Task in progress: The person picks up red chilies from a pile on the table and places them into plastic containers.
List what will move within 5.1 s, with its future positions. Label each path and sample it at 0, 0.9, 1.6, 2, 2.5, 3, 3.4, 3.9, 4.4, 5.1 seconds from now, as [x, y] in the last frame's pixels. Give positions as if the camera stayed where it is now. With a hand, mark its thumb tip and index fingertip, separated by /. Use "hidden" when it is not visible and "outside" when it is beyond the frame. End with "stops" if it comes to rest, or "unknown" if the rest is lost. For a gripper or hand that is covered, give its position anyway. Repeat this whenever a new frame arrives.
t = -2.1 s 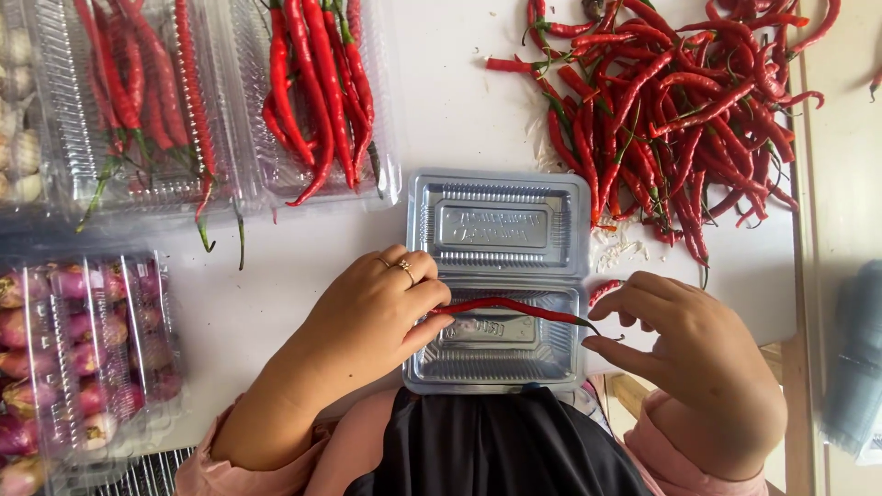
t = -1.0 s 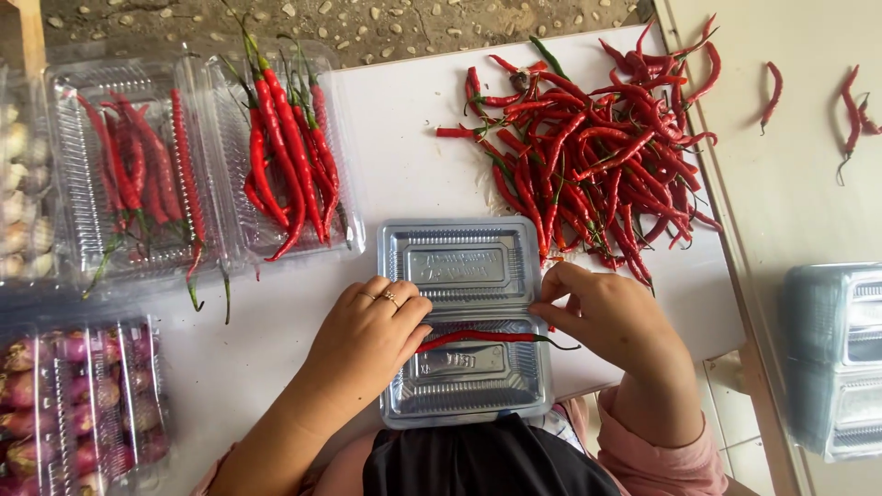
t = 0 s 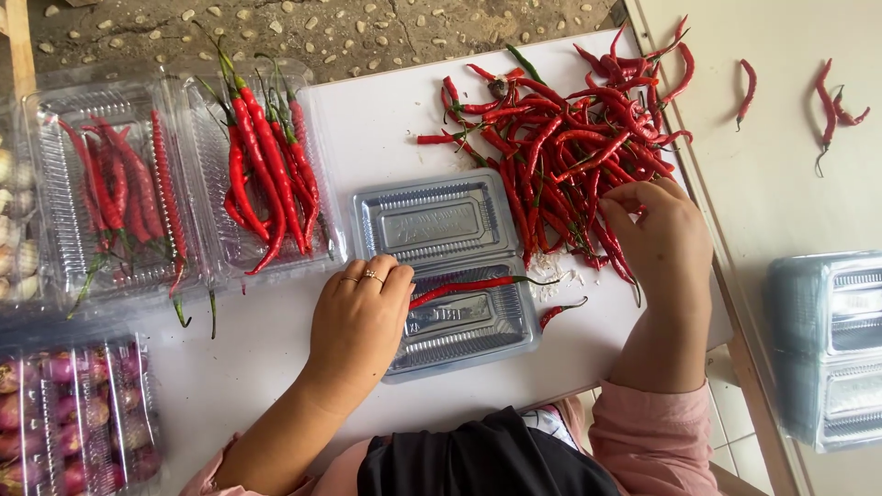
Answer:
long red chili with dark stem: [462, 287] [453, 289] [437, 291] [445, 291] [449, 289] [448, 288] [451, 289] [454, 292] [453, 293] [446, 294]
left hand: [407, 283]/[402, 279] [459, 331]/[463, 301] [449, 330]/[449, 314] [422, 303]/[417, 293] [402, 310]/[395, 303] [429, 320]/[405, 308] [426, 330]/[406, 306] [423, 318]/[405, 307] [431, 334]/[412, 308] [424, 320]/[407, 309]
right hand: [603, 205]/[609, 201] [547, 291]/[548, 285] [465, 312]/[461, 297] [493, 293]/[492, 285] [500, 301]/[499, 283] [483, 300]/[487, 295] [487, 309]/[496, 280] [492, 330]/[487, 283] [474, 329]/[480, 288] [460, 337]/[469, 296]

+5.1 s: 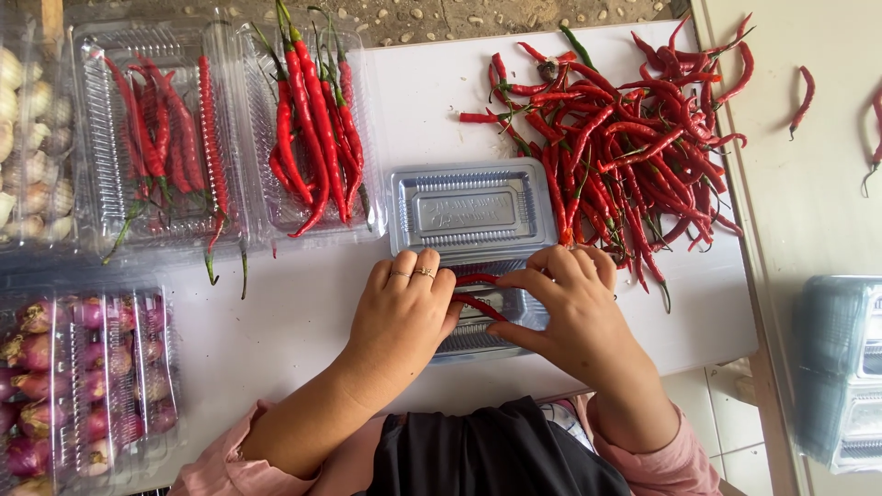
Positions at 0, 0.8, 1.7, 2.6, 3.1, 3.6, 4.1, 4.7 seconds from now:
slender red chili with hooked stem: hidden hidden hidden hidden [673, 195] [681, 199] [664, 290] [515, 251]
left hand: [452, 303]/[438, 290] [445, 303]/[435, 288] [518, 295]/[505, 296] [548, 301]/[532, 303] [542, 305]/[530, 303] [549, 308]/[539, 306] [585, 326]/[591, 282] [550, 294]/[550, 271]
right hand: [490, 323]/[503, 282] [492, 295]/[498, 279] [670, 250]/[673, 248] [685, 243]/[699, 237] [657, 252]/[679, 238] [725, 229]/[733, 228] [726, 304]/[749, 310] [553, 311]/[580, 268]

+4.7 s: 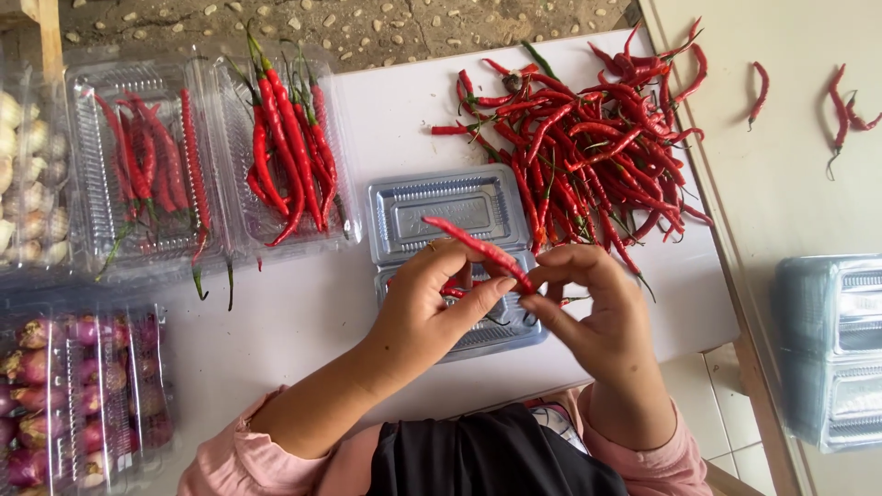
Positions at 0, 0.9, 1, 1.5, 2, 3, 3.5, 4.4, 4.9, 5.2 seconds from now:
slender red chili with hooked stem: [480, 248] [460, 294] [461, 297] [469, 302] [481, 301] stops
long wrinkled red chili: hidden hidden hidden hidden hidden [592, 182] [600, 187] [588, 242] [490, 255] [481, 272]
left hand: [510, 284]/[510, 263] [422, 302]/[422, 292] [429, 307]/[426, 294] [432, 311]/[425, 294] [453, 319]/[444, 306] [518, 266]/[518, 255] [524, 270]/[527, 259] [519, 245]/[513, 199] [459, 258]/[459, 250] [432, 272]/[434, 270]
right hand: [522, 303]/[544, 260] [502, 301]/[507, 293] [498, 306]/[505, 298] [511, 304]/[515, 295] [545, 280]/[545, 263] [625, 225]/[629, 228] [657, 244]/[661, 245] [688, 282]/[680, 282] [585, 292]/[581, 261] [539, 293]/[544, 282]

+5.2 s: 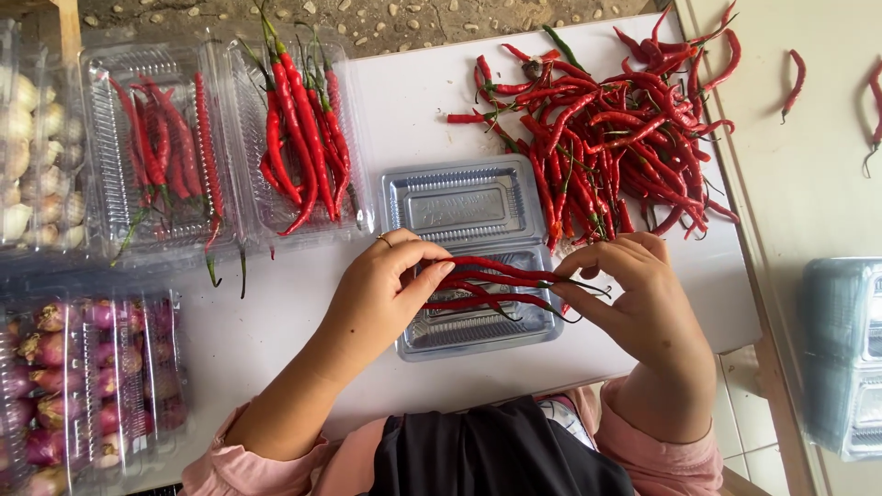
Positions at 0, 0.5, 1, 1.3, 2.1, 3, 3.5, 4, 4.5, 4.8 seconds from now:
long wrinkled red chili: [499, 267] [481, 276] stops
bright red chili with green stem: hidden hidden hidden hidden [637, 180] [539, 259] [483, 286] [479, 298] stops
left hand: [446, 265]/[448, 262] [430, 283]/[430, 278] [432, 284]/[428, 279] [498, 282]/[501, 270] [563, 267]/[567, 256] [531, 271]/[542, 254] [445, 289]/[447, 264] [437, 308]/[439, 292] [429, 301]/[427, 299] [433, 303]/[427, 300]
right hand: [555, 290]/[561, 278] [528, 281]/[537, 270] [525, 275]/[534, 265] [598, 238]/[605, 225] [653, 221]/[668, 189] [589, 255]/[611, 217] [554, 280]/[560, 274] [548, 293]/[551, 290] [534, 293]/[538, 280] [535, 289]/[543, 279]

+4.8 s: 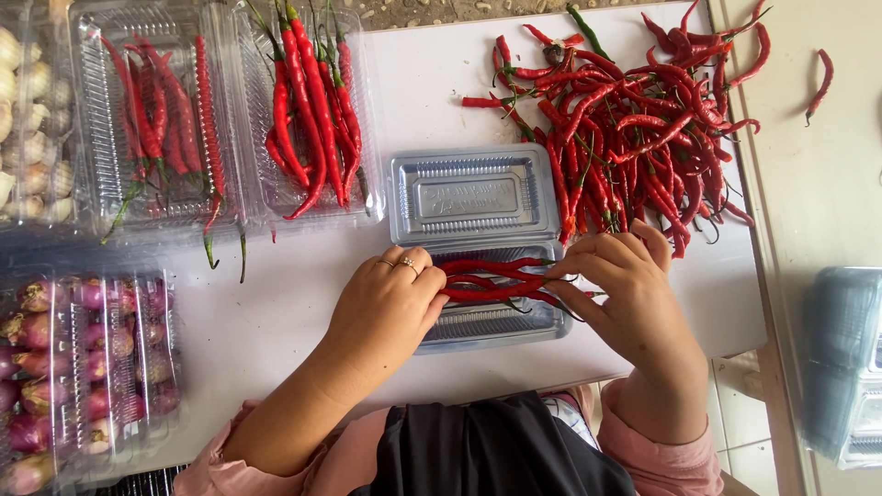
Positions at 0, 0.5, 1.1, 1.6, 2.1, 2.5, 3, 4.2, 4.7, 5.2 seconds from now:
thin curved red chili: hidden hidden hidden hidden [652, 233] [617, 241] [522, 266] [479, 314] [480, 318] hidden
left hand: [438, 295]/[433, 291] [444, 285]/[435, 283] [438, 286]/[425, 291] [444, 292]/[433, 296] [540, 280]/[537, 279] [570, 274]/[584, 251] [541, 277]/[561, 264] [429, 304]/[420, 311] [434, 306]/[420, 306] [542, 282]/[546, 266]
right hand: [546, 284]/[555, 275] [566, 277]/[572, 274] [543, 285]/[546, 284] [544, 290]/[547, 278] [665, 225]/[682, 215] [633, 245]/[650, 242] [601, 263]/[617, 246] [541, 303]/[530, 300] [541, 305]/[532, 299] [658, 215]/[663, 202]

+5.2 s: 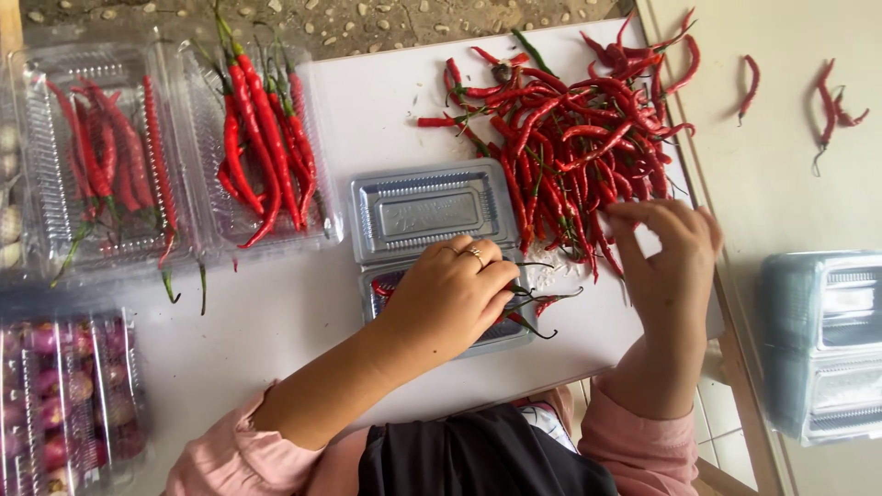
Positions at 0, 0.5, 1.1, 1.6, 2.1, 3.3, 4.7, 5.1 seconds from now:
small bent red chili: hidden [616, 201] [523, 271] [468, 263] [451, 300] hidden hidden hidden
left hand: [504, 292]/[507, 277] [513, 292]/[514, 276] [505, 287]/[515, 270] [467, 285]/[472, 269] [429, 301]/[437, 289] [514, 278]/[510, 277] [486, 259]/[484, 258] [450, 290]/[448, 287]
right hand: [609, 221]/[611, 208] [593, 199]/[606, 184] [536, 268]/[543, 244] [483, 301]/[502, 277] [473, 301]/[473, 290] [615, 195]/[619, 183] [611, 179]/[611, 181] [575, 255]/[601, 237]

